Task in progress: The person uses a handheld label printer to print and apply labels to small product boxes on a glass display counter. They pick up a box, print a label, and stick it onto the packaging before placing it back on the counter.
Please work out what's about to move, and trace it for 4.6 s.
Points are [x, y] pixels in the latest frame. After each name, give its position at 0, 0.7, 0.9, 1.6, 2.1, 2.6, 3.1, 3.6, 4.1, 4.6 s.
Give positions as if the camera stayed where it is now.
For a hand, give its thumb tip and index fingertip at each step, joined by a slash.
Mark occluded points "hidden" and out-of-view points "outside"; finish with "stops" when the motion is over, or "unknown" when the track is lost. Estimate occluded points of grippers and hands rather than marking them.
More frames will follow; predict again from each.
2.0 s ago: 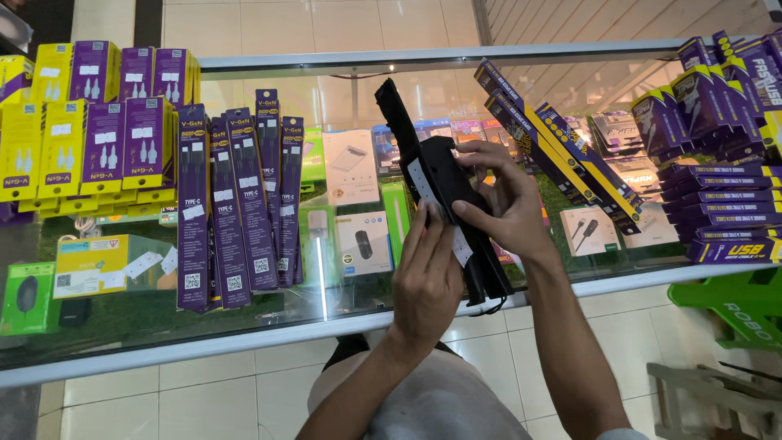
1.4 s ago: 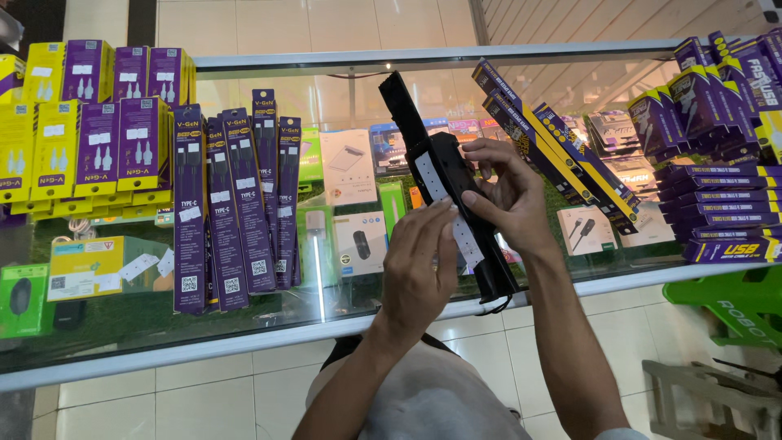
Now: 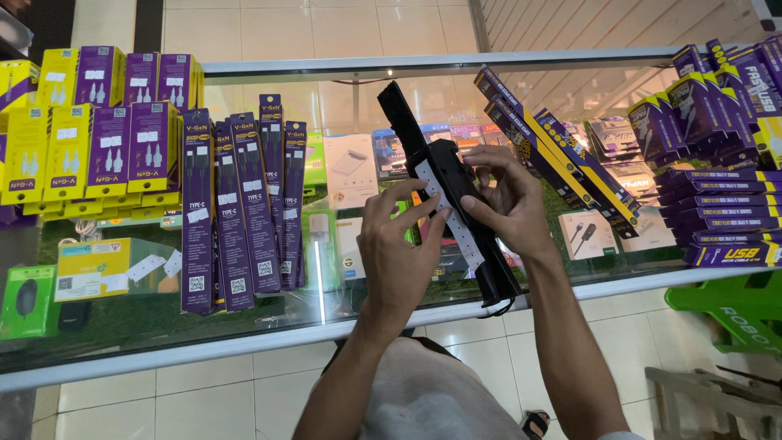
black handheld label gun: [458, 205] [463, 206] [465, 204] [463, 206] [467, 209] [466, 204] [473, 209] stops
left hand: [447, 212]/[439, 201] [440, 208]/[443, 194] [436, 209]/[442, 193] [399, 148]/[376, 129] [439, 226]/[449, 189] [456, 234]/[455, 198] [463, 240]/[468, 207] [462, 241]/[467, 209] [458, 238]/[464, 207] [465, 242]/[472, 217]
right hand: [459, 195]/[467, 158] [445, 220]/[452, 172] [448, 213]/[453, 171] [449, 221]/[456, 174] [457, 221]/[467, 169] [463, 225]/[465, 169] [474, 232]/[469, 166] [518, 226]/[476, 155] [495, 217]/[469, 159] [496, 212]/[472, 157]

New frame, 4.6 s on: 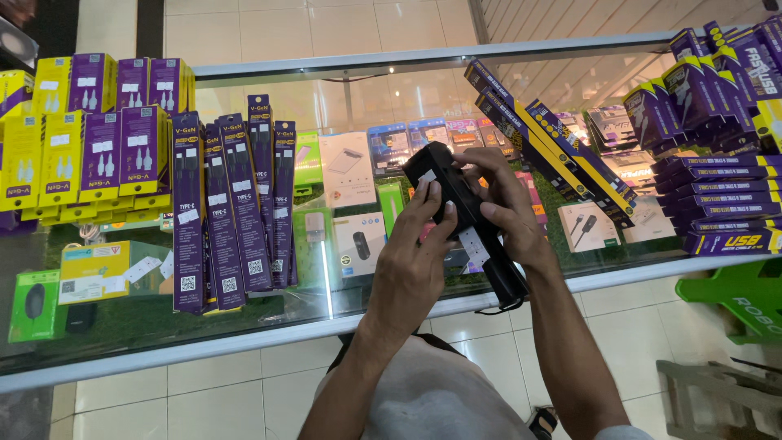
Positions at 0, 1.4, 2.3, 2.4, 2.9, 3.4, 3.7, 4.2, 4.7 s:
black handheld label gun: [461, 208] [455, 224] [423, 204] [423, 213] [432, 200] [429, 190] [429, 191] [449, 203] [452, 188]
left hand: [452, 237]/[457, 211] [464, 272]/[429, 231] [433, 237]/[360, 146] [443, 251]/[353, 151] [414, 251]/[352, 147] [405, 201]/[353, 154] [417, 212]/[346, 160] [461, 260]/[359, 172] [380, 189]/[358, 153]
right hand: [480, 205]/[456, 151] [469, 201]/[460, 230] [486, 210]/[451, 276] [480, 214]/[444, 275] [472, 256]/[416, 278] [443, 217]/[430, 254] [455, 221]/[423, 262] [505, 237]/[464, 298] [494, 229]/[410, 255]

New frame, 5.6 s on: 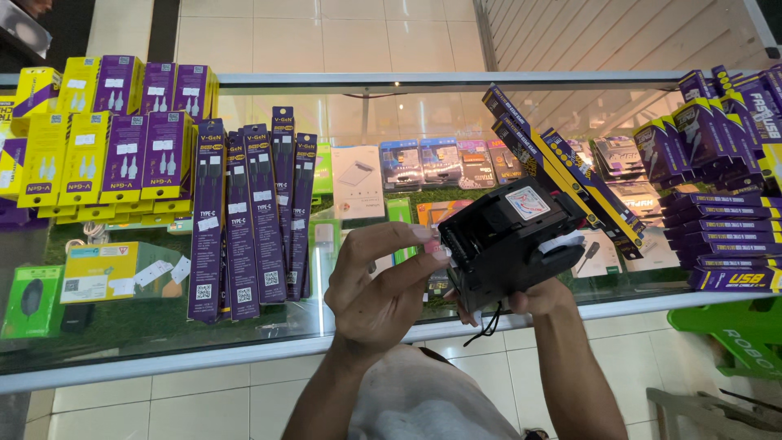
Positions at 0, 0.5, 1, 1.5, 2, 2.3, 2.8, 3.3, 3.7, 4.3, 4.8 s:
black handheld label gun: [507, 244] [537, 241] [454, 224] [402, 214] stops
long purple cable box: [544, 171] [544, 171] [544, 171] [544, 171] [544, 171] [544, 171] [544, 171] [551, 173] [552, 181] [435, 173] [443, 176]
small white price label: [442, 251] [438, 281] [424, 296] [459, 262] [508, 261] [525, 259] [569, 214] [622, 159] [673, 106] [493, 151] [447, 189]
left hand: [429, 251]/[444, 254] [431, 277]/[429, 276] [424, 288]/[406, 255] [456, 243]/[441, 206] [511, 247]/[491, 189] [521, 253]/[506, 190] [520, 236]/[513, 203] [513, 239]/[508, 199] [502, 228]/[510, 178] [414, 206]/[424, 169] [430, 205]/[437, 163]
right hand: [520, 305]/[453, 273] [512, 328]/[468, 313] [467, 249]/[465, 222] [440, 262]/[435, 213] [526, 222]/[497, 228] [522, 262]/[518, 257] [576, 218]/[584, 206] [580, 205]/[650, 168] [601, 160]/[667, 119] [488, 177]/[500, 152] [450, 190]/[452, 186]

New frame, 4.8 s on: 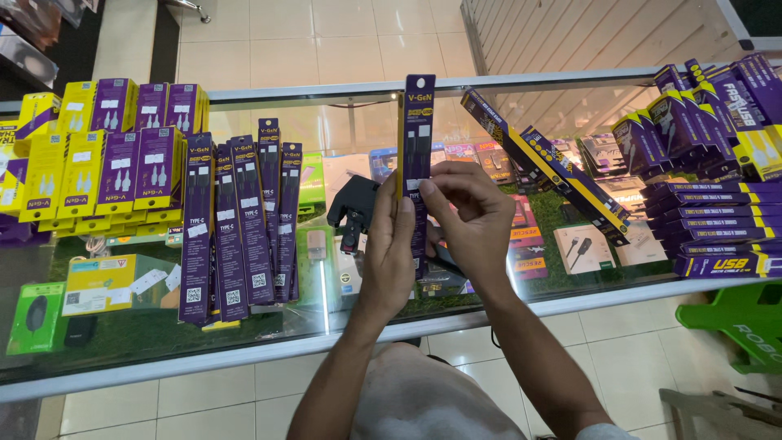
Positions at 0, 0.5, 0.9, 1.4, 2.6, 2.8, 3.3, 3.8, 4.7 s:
black handheld label gun: [369, 210] [369, 210] [369, 210] [369, 210] [443, 166] [438, 176] [444, 185] [473, 189] [478, 216]
long purple cable box: [415, 174] [395, 175] [284, 200] [216, 213] [224, 232] stops
small white price label: [415, 185] [397, 201] [300, 212] [229, 208] stops
left hand: [402, 201]/[408, 162] [380, 206]/[400, 201] [319, 238]/[246, 194] [248, 242]/[200, 217] [380, 219]/[355, 187] [412, 225]/[411, 207] [400, 232]/[388, 195] [380, 233]/[379, 184] [415, 209]/[413, 197]
right hand: [420, 186]/[422, 182] [395, 203]/[412, 209] [307, 211]/[315, 163] [244, 212]/[255, 181] [419, 211]/[420, 212] [416, 233]/[416, 223] [415, 246]/[412, 243] [435, 226]/[454, 247] [485, 285]/[482, 296]

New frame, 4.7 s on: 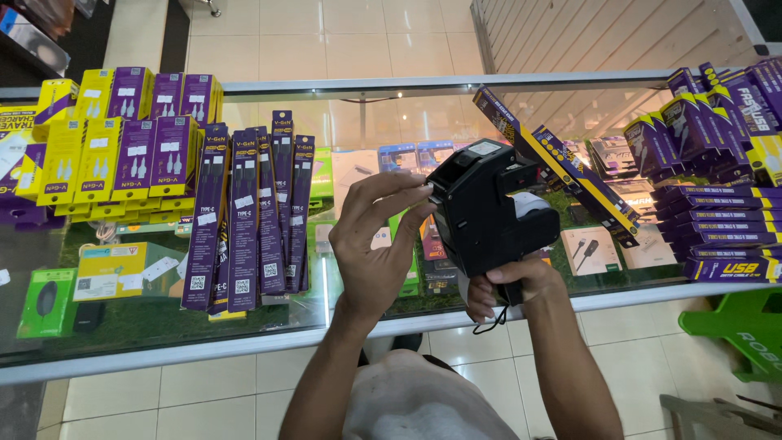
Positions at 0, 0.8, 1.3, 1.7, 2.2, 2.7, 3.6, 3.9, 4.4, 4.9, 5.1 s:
black handheld label gun: [489, 214] [467, 194] [450, 205] stops
long purple cable box: [525, 139] [525, 139] [525, 139] [531, 140] [498, 122] [358, 202] [344, 230] [344, 230] [344, 223] stops
small white price label: [431, 189] [422, 203] [448, 244] [466, 240] [429, 245] [286, 248] [380, 257] [370, 239] [343, 208] stops
left hand: [431, 202]/[430, 190] [417, 198]/[394, 164] [455, 235]/[430, 176] [471, 235]/[452, 179] [429, 242]/[416, 180] [277, 258]/[270, 198] [375, 243]/[324, 197] [359, 236]/[311, 203] [371, 236]/[328, 210] [366, 235]/[340, 213] [366, 233]/[344, 213]
right hand: [494, 283]/[490, 294] [460, 243]/[474, 213] [460, 248]/[473, 215] [511, 169]/[513, 156] [483, 126]/[490, 114] [365, 222]/[367, 212] [374, 248]/[369, 244] [372, 239]/[371, 230] [348, 207]/[344, 204] [348, 208]/[341, 202] [352, 206]/[356, 191]

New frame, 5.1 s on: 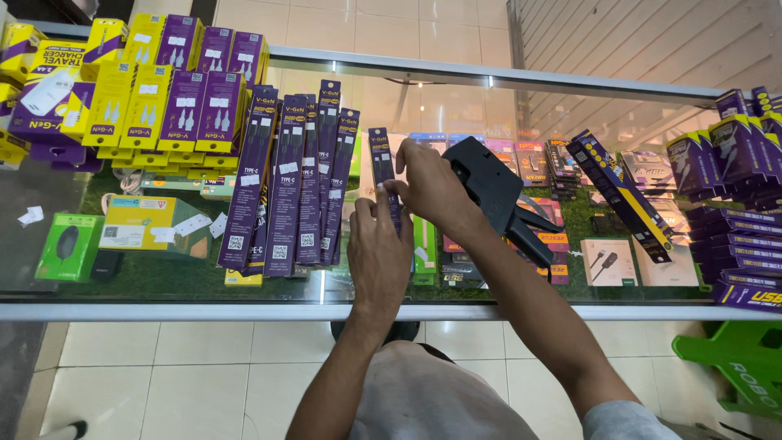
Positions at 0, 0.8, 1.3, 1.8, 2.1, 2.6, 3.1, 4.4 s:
long purple cable box: [386, 198] [407, 163] [393, 135] [369, 186] [319, 178] [324, 166] [300, 172] [300, 172]
long purple cable box: [622, 188] [622, 188] [622, 188] [622, 188] [622, 188] [622, 188] [622, 190] [423, 164]
small white price label: [384, 187] [387, 162] [389, 140] [369, 166] [321, 155] [324, 168] [299, 151] [299, 151]
left hand: [405, 214]/[385, 191] [413, 162]/[394, 159] [409, 175]/[387, 168] [341, 204]/[295, 178] [283, 194]/[223, 171] [339, 177]/[299, 140] [565, 221]/[560, 187] [403, 218]/[394, 178]
right hand: [392, 185]/[398, 170] [413, 244]/[410, 215] [439, 225]/[441, 204] [370, 188]/[380, 149] [318, 174]/[335, 129] [343, 179]/[336, 136] [614, 205]/[635, 188] [441, 175]/[445, 119]

